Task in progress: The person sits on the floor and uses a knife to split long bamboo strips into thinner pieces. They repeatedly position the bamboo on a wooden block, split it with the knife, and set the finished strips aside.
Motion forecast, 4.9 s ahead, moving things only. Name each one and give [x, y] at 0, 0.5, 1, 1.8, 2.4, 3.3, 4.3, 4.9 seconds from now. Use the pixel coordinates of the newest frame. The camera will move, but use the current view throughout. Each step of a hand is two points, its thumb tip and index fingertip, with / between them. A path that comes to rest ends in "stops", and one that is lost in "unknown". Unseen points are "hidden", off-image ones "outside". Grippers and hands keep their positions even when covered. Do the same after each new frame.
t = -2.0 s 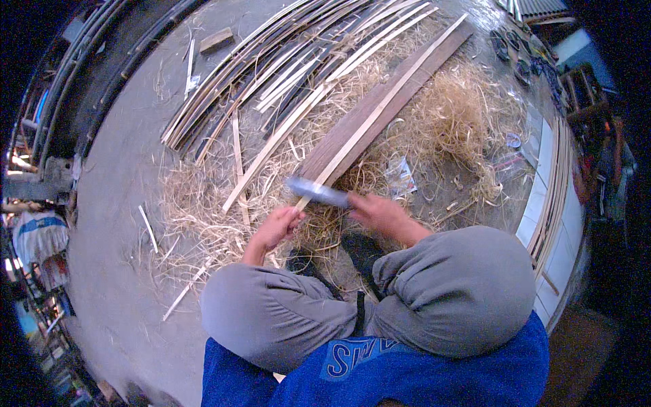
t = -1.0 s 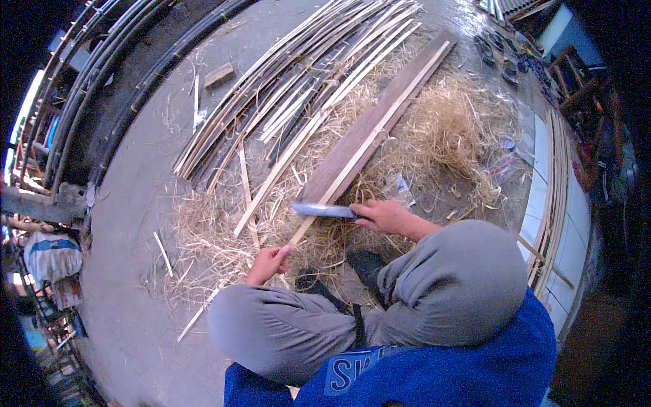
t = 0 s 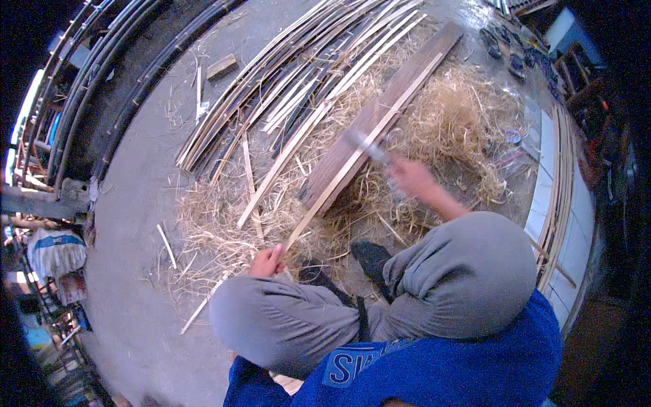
large knife with black handle: [374, 152] [345, 187] [399, 137] [413, 123] [404, 120] [379, 151] [386, 189] [377, 178]
bamboo strip with dark back: [354, 160] [330, 183] [308, 217] [283, 258] [284, 255] [294, 242] [286, 271] [286, 271]
pale bamboo strip: [321, 106] [321, 106] [321, 106] [321, 106] [321, 106] [321, 106] [321, 106] [311, 46]
left hand: [278, 250]/[281, 263] [285, 246]/[285, 260] [275, 256]/[276, 269] [267, 276]/[267, 284] [286, 255]/[282, 257] [295, 242]/[292, 248] [281, 139]/[279, 140] [266, 85]/[260, 104]
right hand: [393, 172]/[393, 164] [386, 184]/[387, 174] [405, 168]/[405, 154] [421, 142]/[425, 135] [417, 150]/[421, 146] [395, 173]/[399, 163] [384, 194]/[388, 184] [381, 201]/[388, 192]

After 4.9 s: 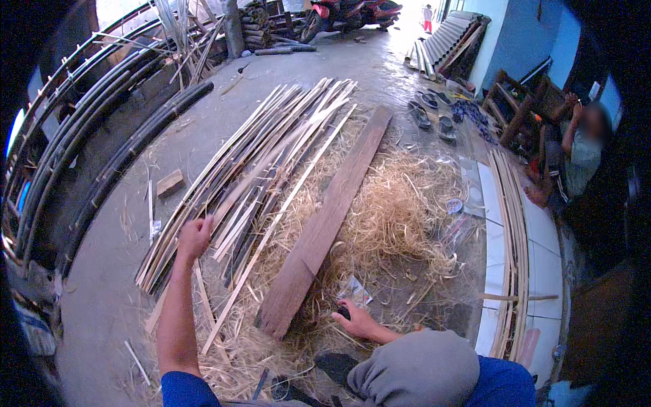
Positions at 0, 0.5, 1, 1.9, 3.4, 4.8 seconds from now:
large knife with black handle: [328, 293] [303, 306] [278, 318] [287, 304] hidden [315, 214]
pale bamboo strip: [245, 183] [324, 232] [319, 226] [317, 236] [313, 238] [307, 240]
left hand: [211, 217]/[208, 235] [320, 241]/[317, 244] [319, 232]/[317, 237] [323, 231]/[317, 228] [323, 229]/[319, 235] [265, 323]/[259, 330]
right hand: [335, 315]/[341, 303] [325, 359]/[313, 346] [319, 344]/[313, 334] [317, 331]/[313, 323] [320, 356]/[315, 331] [302, 245]/[305, 242]

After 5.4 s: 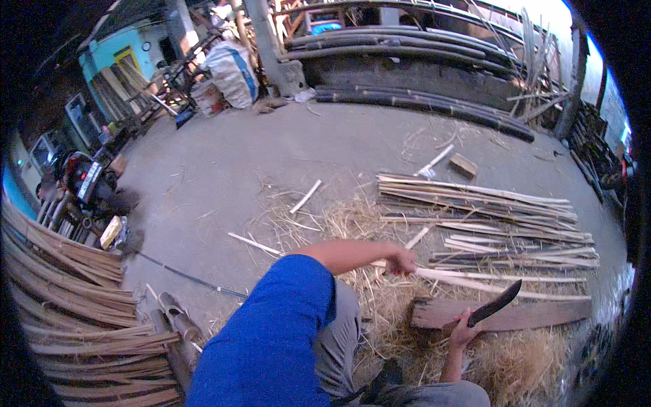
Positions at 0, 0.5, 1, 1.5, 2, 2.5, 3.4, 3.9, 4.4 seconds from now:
large knife with black handle: [490, 307] [499, 328] [452, 324] [507, 335] [502, 333] [443, 324] [413, 326] [486, 331] [464, 327]
pale bamboo strip: [480, 287] [505, 311] [501, 314] [498, 315] [505, 318] [499, 314] [500, 315] [476, 317] [466, 319]
left hand: [420, 270]/[411, 274] [408, 308]/[396, 317] [399, 314]/[391, 321] [391, 313]/[382, 320] [397, 316]/[389, 312] [395, 312]/[384, 322] [395, 313]/[383, 319] [360, 306]/[346, 312] [366, 308]/[356, 312]
right hand: [471, 310]/[470, 313] [489, 366]/[505, 349] [438, 346]/[446, 340] [484, 350]/[490, 348] [475, 347]/[483, 344] [469, 348]/[472, 345] [456, 353]/[461, 352] [464, 350]/[470, 349] [456, 352]/[460, 349]

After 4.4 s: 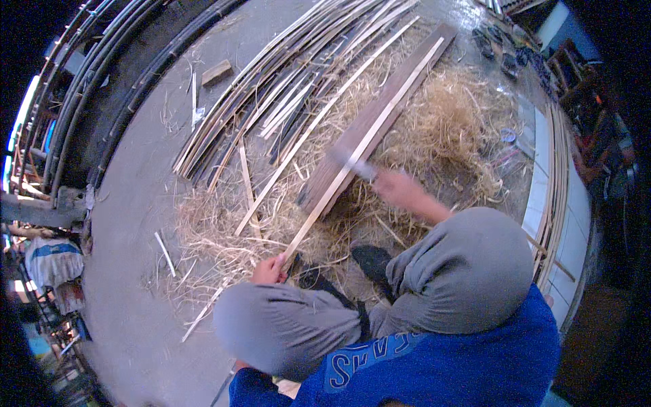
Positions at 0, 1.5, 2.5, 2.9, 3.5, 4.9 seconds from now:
large knife with black handle: [359, 166] [389, 139] [333, 203] [359, 161] [355, 174] [447, 104]
pale bamboo strip: [354, 157] [333, 187] [321, 196] [319, 198] [328, 198] [294, 224]
left hand: [284, 257]/[286, 266] [282, 249]/[285, 265] [300, 238]/[296, 239] [295, 239]/[299, 250] [299, 234]/[306, 248] [261, 266]/[264, 274]
right hand: [381, 187]/[382, 179] [394, 168]/[397, 159] [369, 211]/[371, 205] [379, 186]/[378, 179] [370, 204]/[369, 188] [434, 122]/[439, 122]

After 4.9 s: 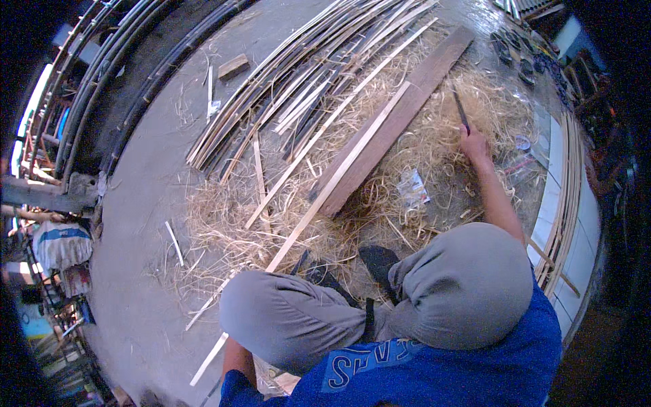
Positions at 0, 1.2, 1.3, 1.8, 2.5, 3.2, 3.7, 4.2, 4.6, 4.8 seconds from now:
large knife with black handle: [461, 110] [346, 208] [386, 143] [424, 137] [360, 184] [398, 145] [380, 161] [398, 145] [371, 173] [403, 134]
pale bamboo strip: [305, 221] [325, 213] [312, 227] [309, 235] [311, 232] [299, 245] [296, 252] [293, 256] [293, 256] [292, 262]
left hand: [270, 261]/[272, 269] [304, 245]/[302, 257] [293, 254]/[292, 267] [298, 249]/[299, 257] [306, 233]/[307, 248] [300, 238]/[300, 251] [298, 243]/[299, 256] [293, 251]/[293, 264] [305, 241]/[300, 245] [298, 247]/[299, 256]
right hand: [448, 127]/[453, 127] [381, 205]/[376, 192] [394, 179]/[394, 169] [422, 158]/[423, 152] [383, 202]/[384, 188] [402, 172]/[407, 165] [398, 183]/[400, 173] [413, 166]/[416, 159] [389, 194]/[392, 185] [414, 157]/[418, 153]

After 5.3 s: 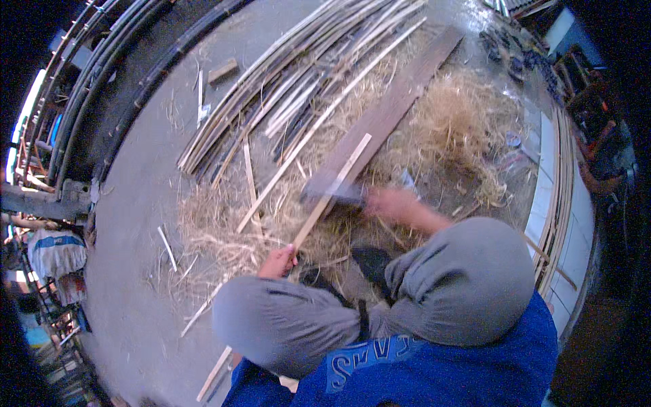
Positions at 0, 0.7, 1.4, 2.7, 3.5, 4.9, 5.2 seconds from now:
large knife with black handle: [344, 192] [368, 159] [414, 126] [357, 170] [369, 184] [329, 191] [326, 199]
pale bamboo strip: [284, 260] [277, 275] [281, 272] [273, 269] [258, 287] stops
pale bamboo strip: [319, 122] [319, 122] [319, 122] [319, 122] [319, 122] [340, 140] [344, 135]
left hand: [291, 243]/[293, 260] [288, 251]/[289, 270] [290, 256]/[290, 266] [282, 259]/[282, 274] [263, 142]/[258, 141] [358, 136]/[355, 135] [365, 127]/[362, 129]
right hand: [373, 202]/[373, 191] [394, 189]/[395, 182] [405, 154]/[410, 151] [379, 184]/[382, 172] [376, 209]/[381, 194] [363, 220]/[360, 211] [362, 226]/[359, 216]

